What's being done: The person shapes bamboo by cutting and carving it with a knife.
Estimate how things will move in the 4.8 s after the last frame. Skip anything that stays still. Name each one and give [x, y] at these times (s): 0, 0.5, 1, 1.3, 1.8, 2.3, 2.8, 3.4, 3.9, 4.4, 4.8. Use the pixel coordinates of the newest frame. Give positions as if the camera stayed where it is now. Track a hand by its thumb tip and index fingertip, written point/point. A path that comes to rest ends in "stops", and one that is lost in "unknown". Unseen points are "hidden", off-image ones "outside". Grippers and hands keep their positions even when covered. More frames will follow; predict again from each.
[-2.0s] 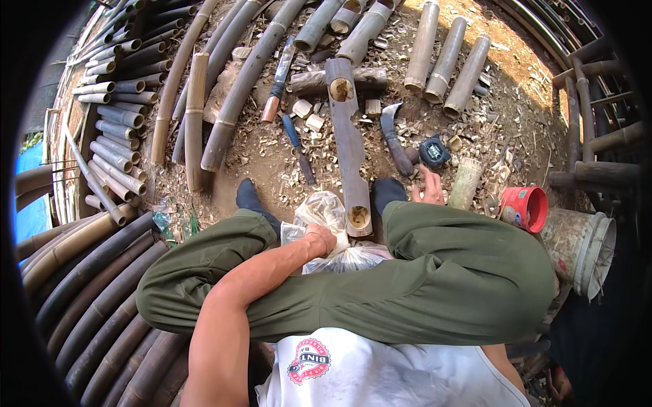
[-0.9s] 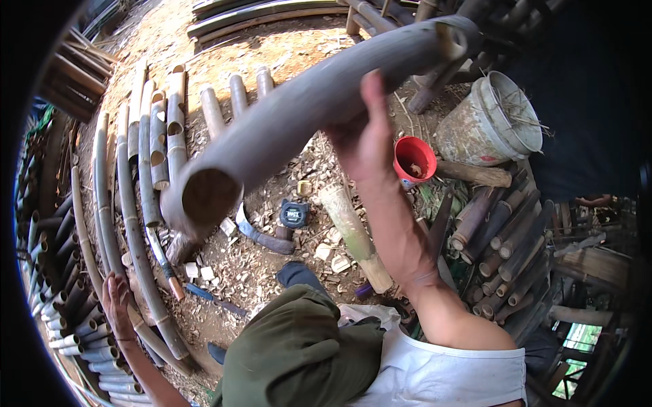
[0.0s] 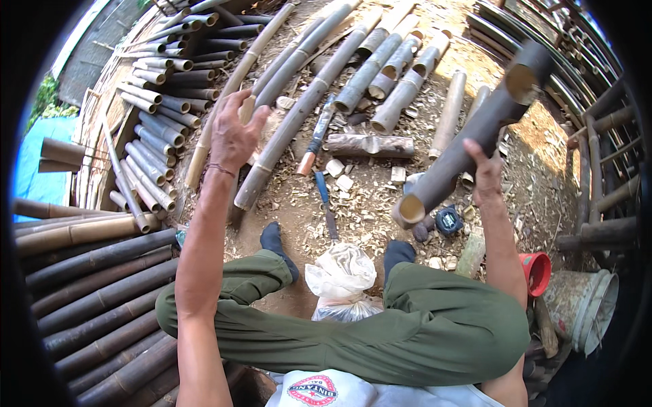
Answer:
short bamboo tube with carved holes: [477, 137] [358, 147] [277, 162] [277, 161] [283, 158] [307, 165] [357, 163] [363, 133] [363, 133] [363, 133] [364, 175]
long plain grey bamboo tube: [377, 61] [377, 61] [377, 61] [377, 61] [377, 61] [377, 61] [377, 61] [377, 61] [363, 59] [390, 94] [408, 110]
handful of pale bamboo offcuts: [339, 175] [339, 175] [339, 175] [346, 181] [334, 175] [608, 318] hidden hidden hidden hidden hidden
left hand: [264, 105]/[247, 90] [340, 213]/[325, 182] [300, 214]/[274, 210] [300, 214]/[278, 209] [304, 211]/[276, 206] [302, 209]/[286, 203] [364, 223]/[345, 211] [343, 120]/[321, 107] [328, 82]/[335, 97] [360, 142]/[392, 163] [374, 215]/[351, 202]
right hand: [467, 142]/[476, 130] [388, 162]/[386, 137] [374, 183]/[383, 174] [344, 195]/[351, 184] [333, 183]/[340, 176] [609, 314]/[611, 328] [448, 224]/[456, 196] [421, 234]/[428, 217] [418, 226]/[429, 212] [390, 111]/[380, 114] [403, 187]/[405, 172]

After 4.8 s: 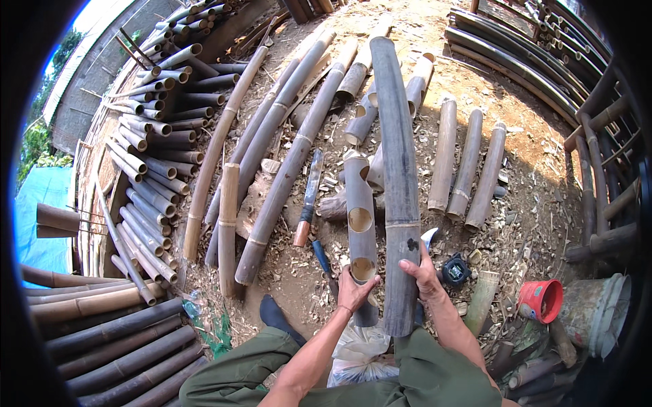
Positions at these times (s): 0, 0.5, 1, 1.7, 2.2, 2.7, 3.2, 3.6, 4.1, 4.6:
short bamboo tube with carved holes: [362, 239] [344, 261] [367, 214] [342, 250] [339, 244] [331, 258] [346, 255] [345, 246] [344, 245] [346, 251]
long plain grey bamboo tube: [400, 173] [402, 196] [416, 195] [366, 212] [367, 220] stops
curved carving knife: [428, 244] [428, 244] [428, 244] [428, 244] [428, 244] [428, 244] [425, 258] [455, 267] [479, 282] [465, 274]
white plastic bag: [360, 354] [360, 354] [360, 354] [360, 354] [355, 358] [349, 363] [364, 363] stops
left hand: [377, 278]/[352, 265] [350, 305]/[325, 282] [372, 255]/[348, 235] [361, 291]/[337, 275] [355, 282]/[334, 269] [349, 296]/[330, 283] [375, 297]/[335, 280] [372, 289]/[333, 271] [373, 288]/[332, 270] [364, 309]/[335, 298]
right hand: [403, 263]/[404, 236] [393, 280]/[406, 249] [396, 286]/[414, 253] [366, 280]/[380, 259] [364, 347]/[353, 322] [377, 378]/[368, 366] [426, 283]/[434, 259] [447, 282]/[456, 262] [469, 288]/[474, 271] [455, 283]/[458, 271]

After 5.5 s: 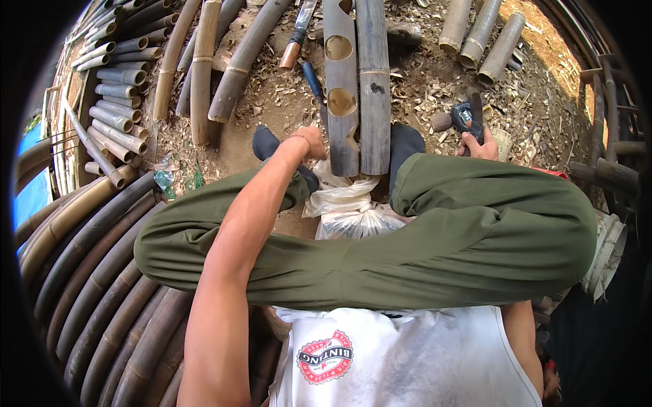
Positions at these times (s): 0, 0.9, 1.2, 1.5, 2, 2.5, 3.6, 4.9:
short bamboo tube with carved holes: [341, 76] [335, 70] [360, 70] [340, 73] [336, 74] [335, 79] [337, 82] [336, 73]
curved carving knife: [476, 122] [481, 116] [505, 121] [480, 112] [417, 109] [399, 141] [390, 151] [391, 67]
left hand: [328, 164]/[311, 155] [360, 116]/[318, 100] [371, 114]/[329, 99] [361, 115]/[320, 101] [369, 123]/[320, 108] [370, 126]/[320, 112] [371, 123]/[321, 110] [370, 135]/[322, 117]
right hand: [464, 132]/[466, 123] [464, 122]/[468, 112] [478, 127]/[482, 114] [463, 117]/[466, 106] [413, 115]/[412, 104] [404, 151]/[405, 145] [400, 159]/[400, 154] [393, 74]/[381, 62]

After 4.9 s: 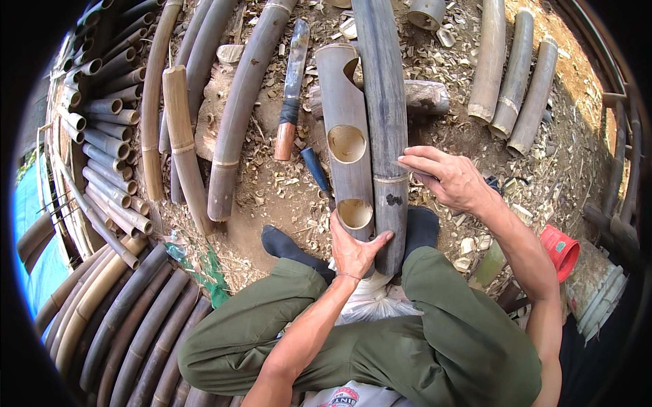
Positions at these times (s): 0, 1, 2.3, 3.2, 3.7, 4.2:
short bamboo tube with carved holes: [348, 158] [348, 154] [348, 156] [346, 149] [581, 111] [557, 116]
long plain grey bamboo tube: [386, 112] [386, 112] [386, 112] [386, 112] [345, 99] [356, 116]
curved carving knife: [418, 171] [417, 138] [417, 77] [446, 151] [446, 174] [446, 174]
left hand: [389, 233]/[336, 208] [390, 238]/[334, 215] [389, 245]/[335, 223] [378, 238]/[330, 208] [419, 166]/[375, 133] [401, 224]/[365, 201]
right hand: [419, 176]/[405, 160] [422, 144]/[406, 128] [421, 80]/[399, 62] [435, 172]/[464, 143] [516, 190]/[522, 164] [521, 152]/[544, 159]

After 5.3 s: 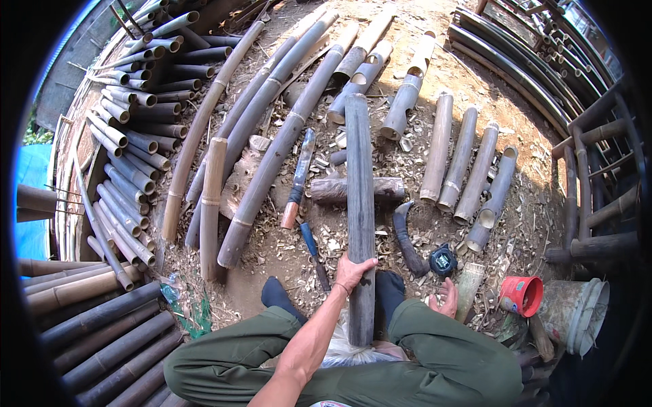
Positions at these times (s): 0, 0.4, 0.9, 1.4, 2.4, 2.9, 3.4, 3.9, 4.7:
long plain grey bamboo tube: [361, 214] [360, 200] [371, 190] [369, 226] [366, 219] [365, 203] [360, 192] stops
machete with orange handle: [300, 179] [300, 179] [300, 179] [300, 179] [300, 179] [301, 180] [300, 178] [371, 174] [538, 279]
left hand: [376, 259]/[359, 251] [341, 165]/[386, 183] [356, 149]/[389, 166] [377, 278]/[365, 264] [378, 262]/[363, 249] [297, 209]/[284, 211] [300, 214]/[285, 211] [362, 236]/[352, 224] [209, 254]/[201, 252]
right hand: [435, 294]/[452, 277] [425, 296]/[439, 283] [418, 290]/[425, 280] [377, 267]/[380, 265] [385, 268]/[388, 264] [369, 238]/[385, 223] [352, 238]/[373, 226] [368, 213]/[363, 204] [546, 281]/[540, 272]

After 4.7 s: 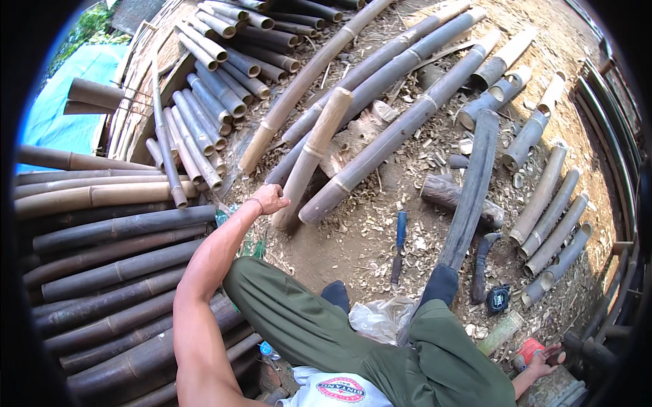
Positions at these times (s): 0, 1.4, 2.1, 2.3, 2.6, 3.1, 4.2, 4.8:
machete with orange handle: [555, 354] [498, 232] [498, 232] [485, 233] [484, 232] [493, 237] [507, 263] [534, 247]
short grey-brown bamboo tube: [552, 213] [557, 210] [511, 146] [494, 146] [478, 147] [461, 142] [552, 157] [392, 111]
tan bamboo pole: [312, 155] [393, 90] stops
left hand: [293, 202]/[282, 197] [387, 172]/[389, 152] [511, 183]/[508, 127] [509, 173]/[488, 126] [500, 165]/[472, 134] [483, 169]/[455, 138] [502, 257]/[464, 175] [408, 123]/[381, 97]
right hand: [558, 359]/[559, 348] [527, 235]/[540, 240] [536, 242]/[522, 228] [475, 267]/[492, 257] [464, 265]/[483, 257] [483, 263]/[494, 256] [518, 272]/[519, 263] [535, 283]/[546, 255]

